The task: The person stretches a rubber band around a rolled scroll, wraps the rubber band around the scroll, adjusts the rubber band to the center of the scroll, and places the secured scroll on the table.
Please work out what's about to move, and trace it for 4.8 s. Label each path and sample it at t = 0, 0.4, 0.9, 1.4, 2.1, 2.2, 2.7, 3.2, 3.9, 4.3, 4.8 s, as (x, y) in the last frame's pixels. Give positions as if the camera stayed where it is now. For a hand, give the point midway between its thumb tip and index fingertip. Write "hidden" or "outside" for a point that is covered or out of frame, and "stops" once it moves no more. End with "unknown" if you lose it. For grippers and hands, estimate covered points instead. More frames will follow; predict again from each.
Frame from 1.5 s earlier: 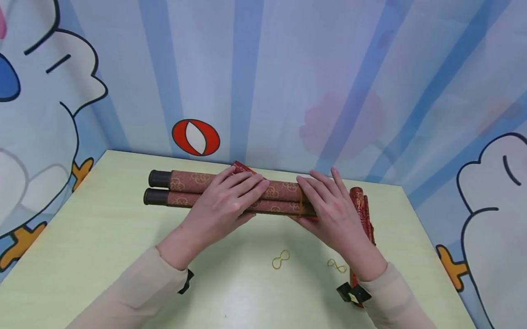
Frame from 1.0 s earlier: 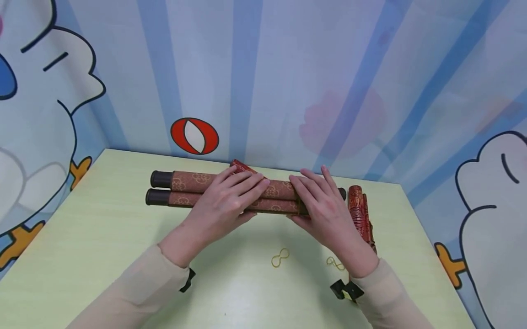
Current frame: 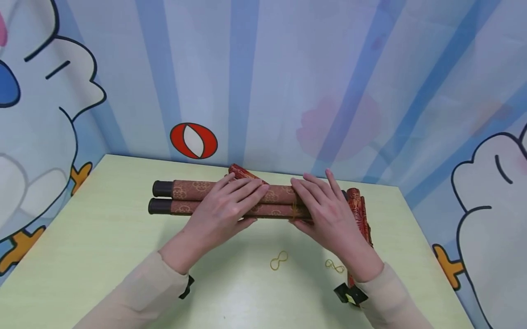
brown scroll with black ends: (249, 201) (252, 201) (270, 196) (273, 196) (274, 197) (274, 197) (277, 198) (273, 199) stops
yellow rubber band: (295, 204) (297, 202) (313, 198) (317, 198) (314, 201) (316, 200) (313, 201) (310, 201) (302, 201) stops
left hand: (261, 202) (264, 200) (248, 196) (243, 193) (247, 194) (246, 194) (251, 195) (247, 196) stops
right hand: (288, 200) (292, 198) (306, 195) (310, 196) (305, 197) (307, 198) (304, 199) (302, 200) (294, 199) (293, 199) (290, 199)

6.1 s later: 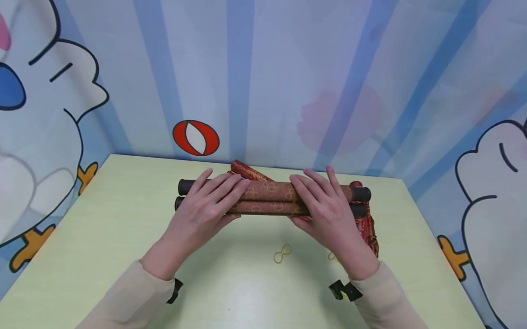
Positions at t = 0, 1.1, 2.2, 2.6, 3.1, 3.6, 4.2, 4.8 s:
brown scroll with black ends: (273, 197) (278, 197) (275, 196) (278, 198) (278, 196) (273, 197) (247, 201) (204, 203)
yellow rubber band: (294, 199) (292, 200) (285, 199) (287, 199) (281, 198) (275, 199) (249, 202) (210, 203)
right hand: (288, 197) (283, 196) (275, 196) (285, 196) (273, 195) (280, 196) (279, 198) (277, 201)

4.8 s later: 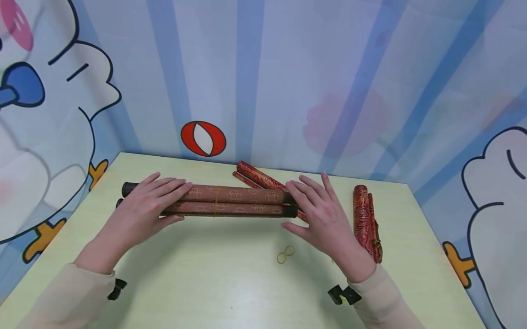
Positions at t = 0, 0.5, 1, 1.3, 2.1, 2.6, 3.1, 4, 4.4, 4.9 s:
brown scroll with black ends: (211, 201) (183, 193) (155, 197) (137, 200) (127, 206) (128, 209) stops
yellow rubber band: (216, 202) (186, 195) (162, 195) (144, 197) (132, 201) (134, 205) stops
left hand: (193, 200) (165, 201) (149, 208) (133, 214) (127, 226) (134, 217) (171, 192) (231, 201) (244, 209) (253, 215)
right hand: (282, 202) (279, 205) (279, 208) (281, 211) (281, 218) (282, 220) (286, 220) (288, 233) (287, 243) (287, 250)

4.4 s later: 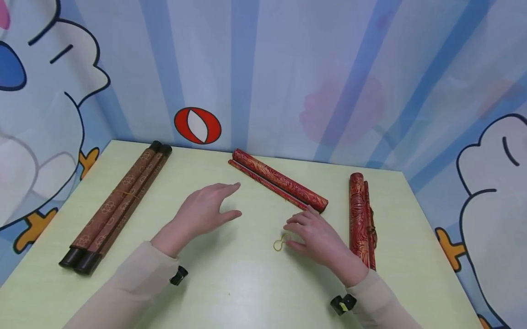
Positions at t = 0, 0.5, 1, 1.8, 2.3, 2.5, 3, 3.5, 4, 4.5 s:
yellow rubber band: (281, 242) (280, 243) (280, 242) (282, 231) (286, 213) (285, 207) (287, 205) (283, 206) (280, 208) (275, 207)
left hand: (240, 197) (249, 203) (251, 207) (256, 209) (272, 208) (277, 207) (281, 207) (273, 204) (273, 207) (272, 203)
right hand: (283, 230) (283, 237) (284, 233) (283, 223) (288, 203) (290, 199) (290, 196) (291, 199) (286, 198) (279, 206)

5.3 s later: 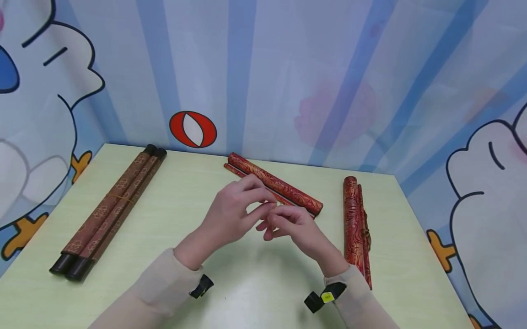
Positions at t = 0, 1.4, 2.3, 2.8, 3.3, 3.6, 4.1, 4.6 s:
red and gold patterned scroll: (272, 184) (272, 184) (272, 184) (271, 184) (272, 184) (272, 185) (269, 182) (266, 173)
yellow rubber band: (274, 208) (307, 218) (326, 222) (327, 224) (324, 225) (324, 225) (325, 226) (326, 217)
left hand: (272, 203) (276, 183) (274, 185) (274, 184) (274, 184) (270, 179) (268, 178) (269, 171)
right hand: (265, 214) (297, 214) (314, 215) (315, 217) (312, 218) (311, 219) (312, 217) (312, 211)

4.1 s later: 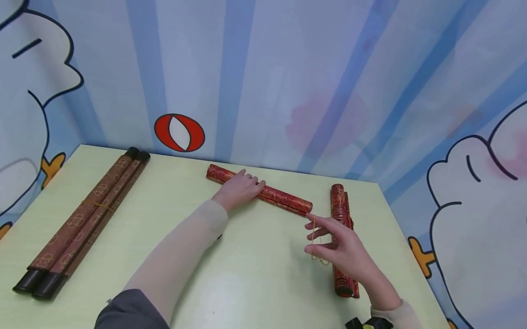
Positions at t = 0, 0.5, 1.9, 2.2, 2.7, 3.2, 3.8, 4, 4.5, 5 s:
red and gold patterned scroll: (259, 189) (256, 181) (238, 177) (235, 180) (235, 185) (233, 187) (232, 189) (236, 191) stops
yellow rubber band: (315, 235) (315, 226) (334, 200) (326, 197) (315, 194) (310, 194) (280, 201) (283, 203) (280, 200) (285, 196)
left hand: (257, 185) (258, 178) (242, 175) (238, 179) (235, 184) (233, 185) (234, 187) (237, 189) (237, 188) (241, 185)
right hand: (302, 226) (302, 220) (320, 193) (314, 190) (303, 190) (298, 190) (296, 192) (294, 191) (295, 193) (293, 196)

